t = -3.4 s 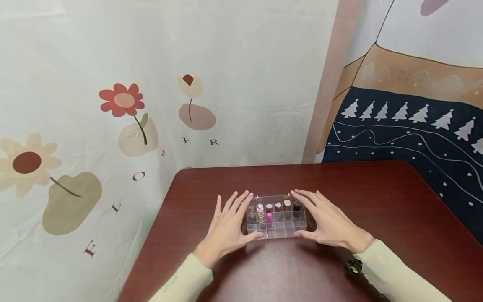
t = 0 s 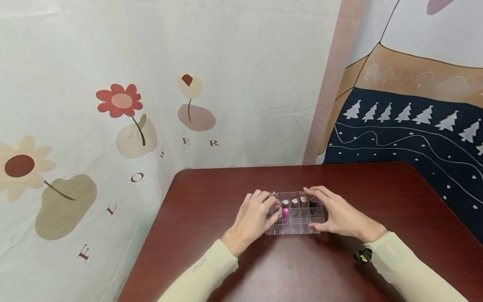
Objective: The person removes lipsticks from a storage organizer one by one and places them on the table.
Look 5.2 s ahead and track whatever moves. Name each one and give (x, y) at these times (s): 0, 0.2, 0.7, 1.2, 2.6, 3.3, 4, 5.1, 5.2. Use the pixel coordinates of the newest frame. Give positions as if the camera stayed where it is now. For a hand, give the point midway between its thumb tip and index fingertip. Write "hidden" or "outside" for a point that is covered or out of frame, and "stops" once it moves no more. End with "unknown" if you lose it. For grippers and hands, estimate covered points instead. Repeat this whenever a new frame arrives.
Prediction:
rose-gold lipstick with clear cap: (278, 211) (276, 209) (269, 202) (254, 194) (247, 204) hidden hidden (249, 201) (249, 201)
left hand: (273, 210) (271, 207) (264, 197) (248, 190) (241, 198) (243, 195) (268, 202) (282, 210) (282, 212)

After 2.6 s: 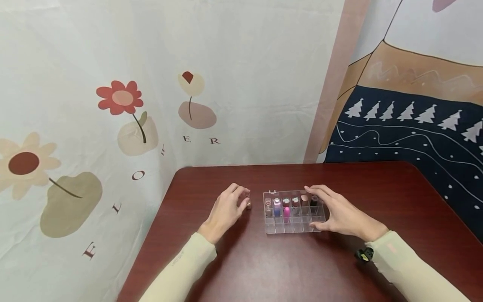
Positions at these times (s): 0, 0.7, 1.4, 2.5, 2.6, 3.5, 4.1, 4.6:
bright pink lipstick: (287, 212) (287, 212) (287, 212) (287, 212) (287, 212) (287, 209) (288, 206) (284, 201)
left hand: (241, 196) (243, 194) (269, 200) (283, 209) (283, 210) (282, 212) (283, 207) (280, 201)

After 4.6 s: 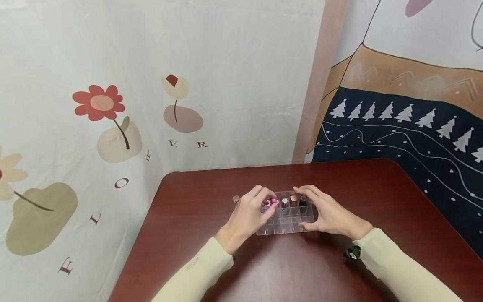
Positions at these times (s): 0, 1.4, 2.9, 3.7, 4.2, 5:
bright pink lipstick: (273, 202) (244, 190) (225, 199) (228, 204) (228, 205) (226, 201)
left hand: (269, 202) (237, 189) (218, 197) (220, 201) (221, 202) (230, 197)

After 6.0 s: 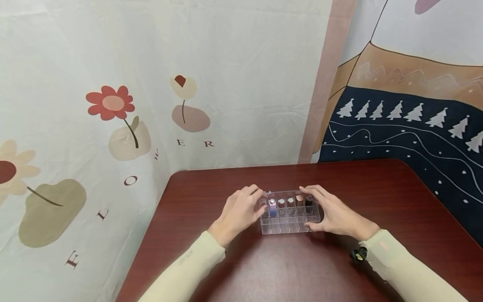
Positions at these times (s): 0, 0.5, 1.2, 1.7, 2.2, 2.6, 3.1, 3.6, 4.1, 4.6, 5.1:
rose-gold lipstick with clear cap: (263, 205) (264, 205) (263, 205) (264, 205) (264, 205) (264, 205) (265, 204) (265, 202) (264, 200) (265, 198) (261, 195)
left hand: (258, 202) (259, 204) (261, 206) (261, 206) (260, 205) (261, 204) (259, 203) (259, 200) (260, 199) (259, 196) (253, 192)

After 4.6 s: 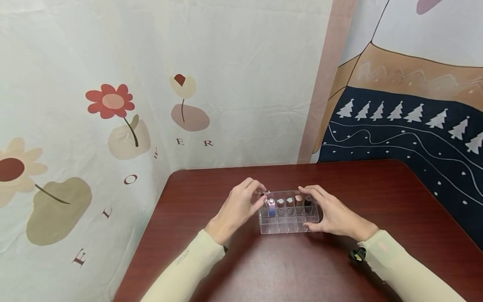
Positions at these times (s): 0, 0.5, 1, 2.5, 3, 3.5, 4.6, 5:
rose-gold lipstick with clear cap: (264, 197) (260, 195) (247, 195) (222, 201) stops
left hand: (258, 195) (252, 192) (237, 191) (213, 196) (214, 199) (215, 199) (220, 194) (232, 194)

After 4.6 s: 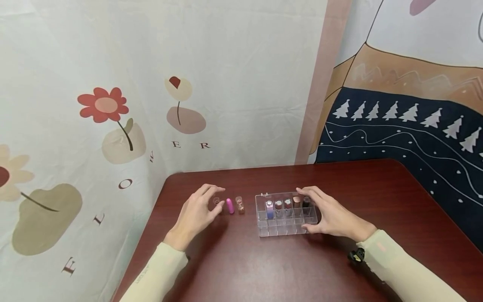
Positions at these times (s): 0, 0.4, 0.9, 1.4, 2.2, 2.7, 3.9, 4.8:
left hand: (217, 197) (229, 197) (248, 200) (261, 203) (266, 206) (265, 207) (265, 203) (262, 202)

